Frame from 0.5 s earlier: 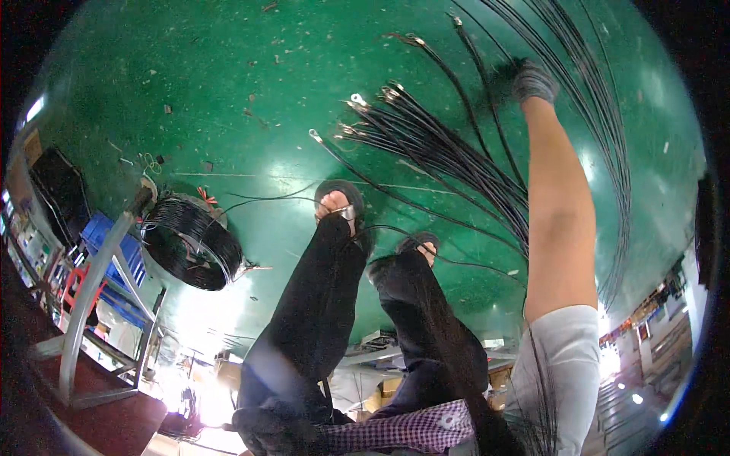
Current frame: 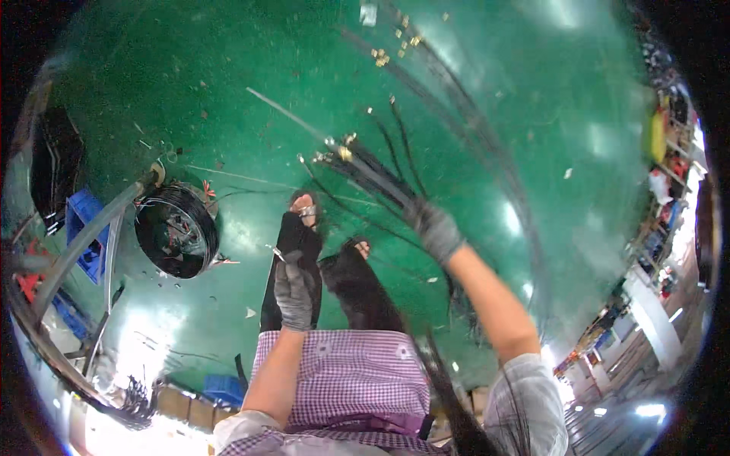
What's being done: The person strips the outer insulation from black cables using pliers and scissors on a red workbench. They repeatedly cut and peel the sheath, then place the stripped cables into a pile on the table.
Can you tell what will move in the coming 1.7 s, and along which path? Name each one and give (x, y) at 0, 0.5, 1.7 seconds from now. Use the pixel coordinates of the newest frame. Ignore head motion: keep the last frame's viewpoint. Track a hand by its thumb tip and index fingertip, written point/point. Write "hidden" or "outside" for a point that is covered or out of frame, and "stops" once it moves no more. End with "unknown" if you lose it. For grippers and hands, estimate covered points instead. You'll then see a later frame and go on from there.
black cable with metal terminal: (310, 287) outside hidden
right hand: (411, 214)/(410, 209) outside unknown

